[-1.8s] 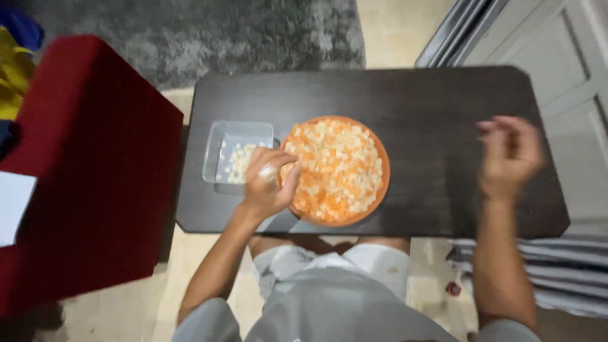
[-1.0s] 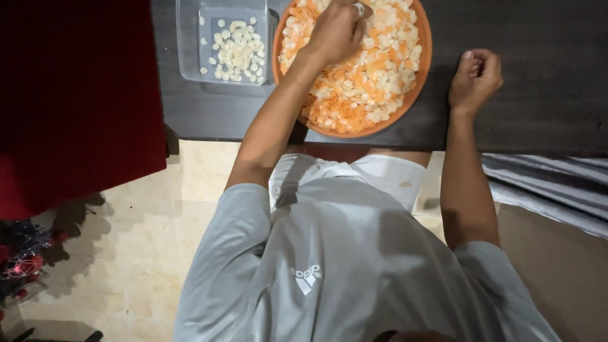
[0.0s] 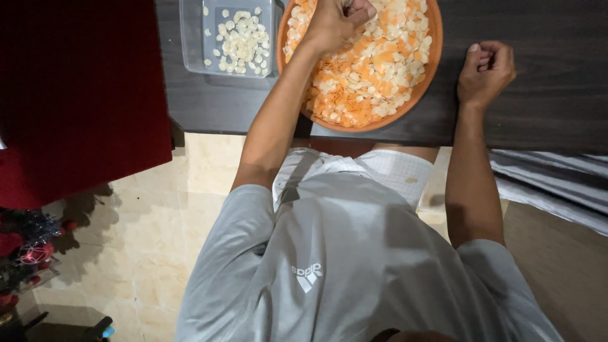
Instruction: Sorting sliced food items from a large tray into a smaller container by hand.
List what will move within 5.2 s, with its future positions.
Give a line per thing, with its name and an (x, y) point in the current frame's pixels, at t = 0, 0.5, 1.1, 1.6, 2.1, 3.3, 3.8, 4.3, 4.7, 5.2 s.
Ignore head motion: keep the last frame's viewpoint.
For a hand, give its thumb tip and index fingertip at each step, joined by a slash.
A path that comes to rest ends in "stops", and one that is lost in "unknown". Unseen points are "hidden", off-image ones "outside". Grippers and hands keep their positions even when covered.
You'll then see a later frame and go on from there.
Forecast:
left hand: (372, 9)/(355, 17) (300, 6)/(303, 14) (250, 15)/outside outside unknown

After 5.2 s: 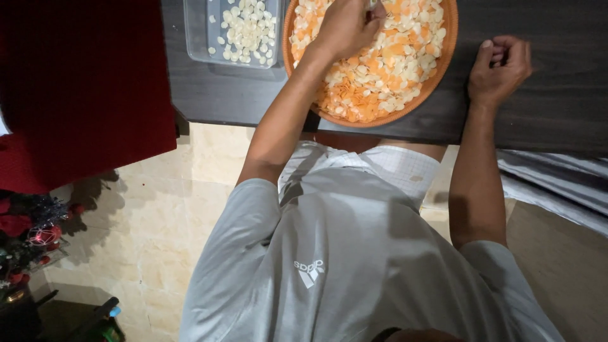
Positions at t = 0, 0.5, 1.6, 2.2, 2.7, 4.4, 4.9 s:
left hand: (373, 19)/(377, 23) (302, 5)/(303, 4) (367, 15)/(363, 20) (388, 12)/(376, 32) (286, 5)/(292, 8) (251, 11)/(259, 11) (231, 28)/(238, 14)

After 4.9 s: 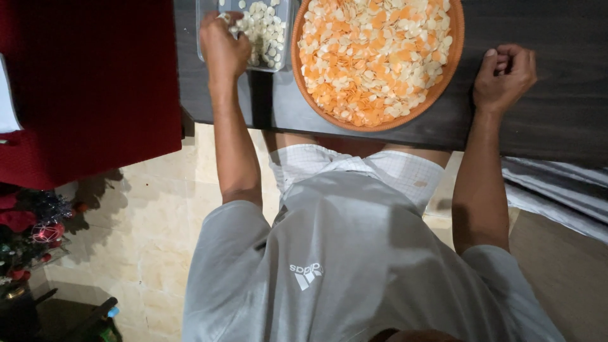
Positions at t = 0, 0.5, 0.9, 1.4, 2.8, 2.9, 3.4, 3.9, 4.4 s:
pale round food slice: hidden hidden hidden hidden hidden hidden (333, 14) (246, 21) hidden
left hand: (240, 31)/(247, 17) outside/(348, 4) (351, 1)/(347, 6) outside (356, 16)/(360, 3) (357, 15)/(360, 12) (327, 14)/(327, 19) (241, 21)/(242, 26) (328, 10)/outside

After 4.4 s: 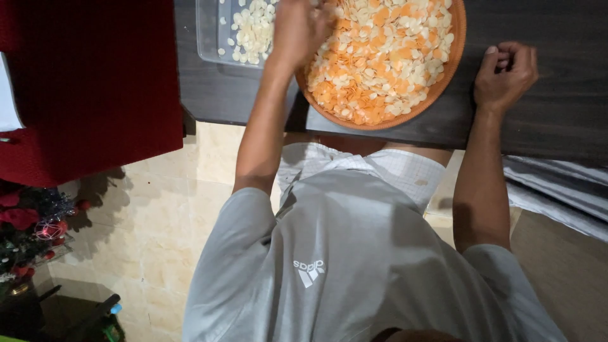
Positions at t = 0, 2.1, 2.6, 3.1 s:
left hand: (329, 7)/outside (275, 8)/(274, 6) (368, 16)/(361, 19) (356, 10)/(364, 4)

